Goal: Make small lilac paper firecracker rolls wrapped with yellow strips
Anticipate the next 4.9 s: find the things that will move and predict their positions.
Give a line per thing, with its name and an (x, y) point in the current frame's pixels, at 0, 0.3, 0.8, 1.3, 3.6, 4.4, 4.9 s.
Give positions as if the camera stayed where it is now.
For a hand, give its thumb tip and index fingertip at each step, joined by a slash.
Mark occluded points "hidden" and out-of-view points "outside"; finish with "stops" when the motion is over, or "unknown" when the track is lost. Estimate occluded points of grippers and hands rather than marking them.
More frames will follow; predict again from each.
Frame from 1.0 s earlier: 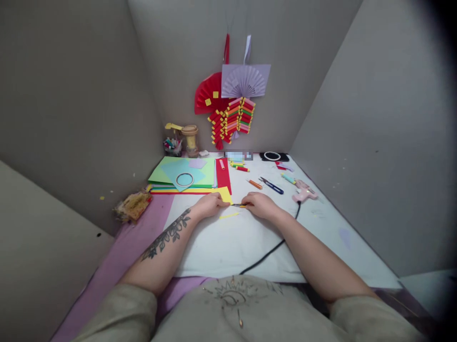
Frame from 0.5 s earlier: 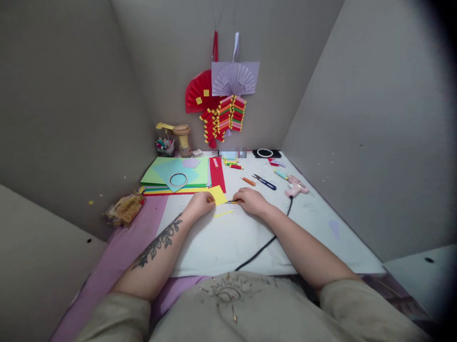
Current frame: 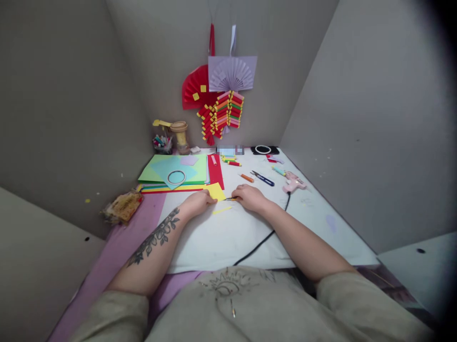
yellow paper square: (216, 192) (215, 192) (216, 192) (215, 192) (215, 194) (189, 185) (186, 185)
yellow craft knife: (231, 199) (231, 199) (228, 201) (220, 206) (254, 190) stops
left hand: (216, 202)/(215, 205) (216, 202)/(215, 205) (216, 202)/(215, 205) (211, 202)/(215, 205) (216, 182)/(214, 176) (186, 176)/(182, 169) (209, 194)/(211, 195)
right hand: (237, 198)/(232, 199) (236, 199)/(232, 200) (233, 201)/(229, 202) (224, 205)/(221, 206) (224, 209)/(223, 211) (224, 203)/(222, 202) (222, 222)/(222, 220)

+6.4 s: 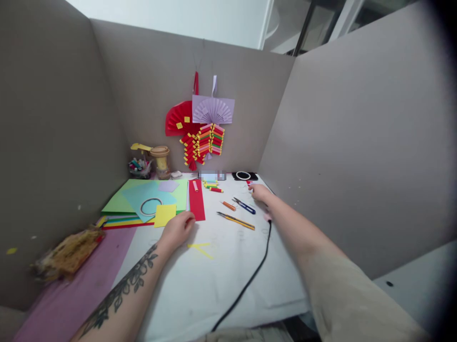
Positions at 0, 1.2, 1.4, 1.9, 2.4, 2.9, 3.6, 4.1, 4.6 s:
thin white tape roll: (151, 207) (151, 207) (150, 208) (166, 173) (146, 211) (142, 220) (153, 208) (158, 201) (158, 201)
light blue paper sheet: (148, 199) (148, 199) (148, 199) (148, 199) (143, 197) (120, 192) (148, 193) (143, 203) (139, 202)
small lilac paper square: (168, 186) (168, 186) (168, 186) (168, 186) (168, 186) (168, 186) (170, 183) (171, 181) (203, 216)
left hand: (192, 220)/(195, 221) (194, 225)/(193, 218) (191, 225)/(186, 215) (177, 216)/(172, 202) (140, 209)/(123, 201) (107, 199)/(110, 187) (127, 207)/(126, 194) (140, 208)/(143, 199) (192, 215)/(193, 204)
right hand: (253, 192)/(249, 188) (172, 196)/(173, 196) (159, 204)/(157, 198) (173, 174)/(174, 173) (152, 208)/(156, 204) (150, 212)/(155, 209) unknown

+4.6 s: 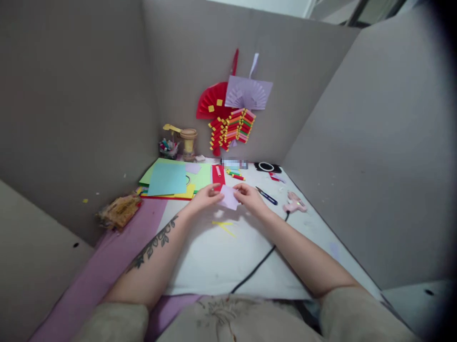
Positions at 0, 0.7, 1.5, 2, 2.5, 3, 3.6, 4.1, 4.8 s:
small lilac paper square: (229, 198) (221, 197) (222, 205) (222, 201) (221, 199) (216, 189) (234, 223) (236, 228) (236, 228)
bunch of thin yellow paper strips: (225, 226) (225, 227) (218, 233) (218, 233) (222, 228) (243, 205) (232, 211) (229, 210) (223, 188)
left hand: (219, 196)/(219, 187) (210, 202)/(211, 198) (212, 208)/(215, 200) (211, 204)/(213, 198) (209, 202)/(211, 196) (204, 196)/(204, 191) (220, 216)/(221, 214) (225, 210)/(221, 211) (214, 198)/(210, 202)
right hand: (235, 192)/(234, 189) (233, 224)/(231, 219) (225, 230)/(224, 233) (225, 230)/(222, 229) (223, 231)/(225, 234) (241, 209)/(239, 212) (233, 214)/(235, 216) (233, 213)/(235, 215) (224, 194)/(223, 193)

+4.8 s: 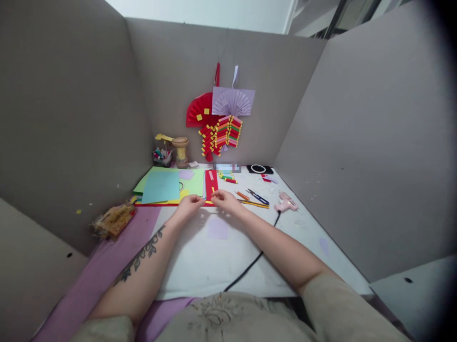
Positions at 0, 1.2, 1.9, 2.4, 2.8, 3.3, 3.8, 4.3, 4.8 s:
thin white tape roll: (178, 186) (178, 187) (181, 185) (187, 185) (189, 167) (206, 192) (211, 197) (217, 203) (213, 204)
single yellow paper strip: (206, 201) (225, 211) stops
left hand: (205, 202)/(202, 206) (181, 190)/(180, 188) (180, 185)/(179, 186) (191, 189)/(188, 189) (179, 167)/(186, 170) (213, 200)/(210, 198) (217, 207)/(217, 206) (219, 213)/(220, 216) (216, 211)/(218, 215)
right hand: (214, 197)/(214, 197) (218, 233)/(211, 229) (218, 235)/(210, 229) (218, 236)/(210, 229) (220, 241)/(210, 226) (223, 245)/(213, 227) (224, 223)/(217, 217) (223, 203)/(218, 204) (228, 203)/(226, 206)

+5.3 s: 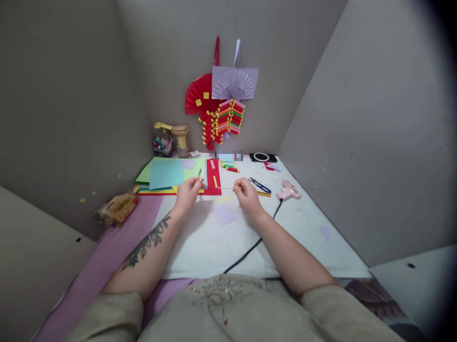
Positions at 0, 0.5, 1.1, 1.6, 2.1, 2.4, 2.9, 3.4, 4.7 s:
thin white tape roll: (201, 178) (190, 178) stops
short piece of white tape: (227, 188) (236, 197) (230, 209) (224, 214) (224, 213) (224, 213) (224, 213) (224, 213) hidden
left hand: (201, 182)/(203, 184) (226, 223)/(230, 215) (218, 210)/(223, 211) (216, 216)/(221, 216) stops
right hand: (236, 187)/(235, 190) (239, 194)/(244, 196) (234, 202)/(240, 198) (224, 212)/(228, 202) (225, 213)/(227, 204) (225, 213)/(228, 204) (226, 213)/(227, 204) (228, 211)/(227, 204) (231, 210)/(228, 209)

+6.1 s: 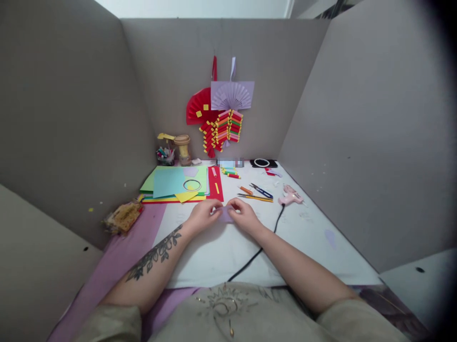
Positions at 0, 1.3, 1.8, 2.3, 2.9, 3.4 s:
thin white tape roll: (192, 185) (222, 196) (230, 203) (225, 203) (225, 203) (218, 198)
left hand: (221, 211)/(223, 207) (219, 200)/(216, 200) (224, 211)/(228, 211) (226, 213)/(230, 214) (226, 213)/(229, 215) (219, 203)/(221, 205)
right hand: (230, 210)/(229, 207) (235, 201)/(235, 191) (237, 201)/(233, 197) (236, 202)/(234, 200) (236, 202)/(234, 198) (238, 201)/(237, 203)

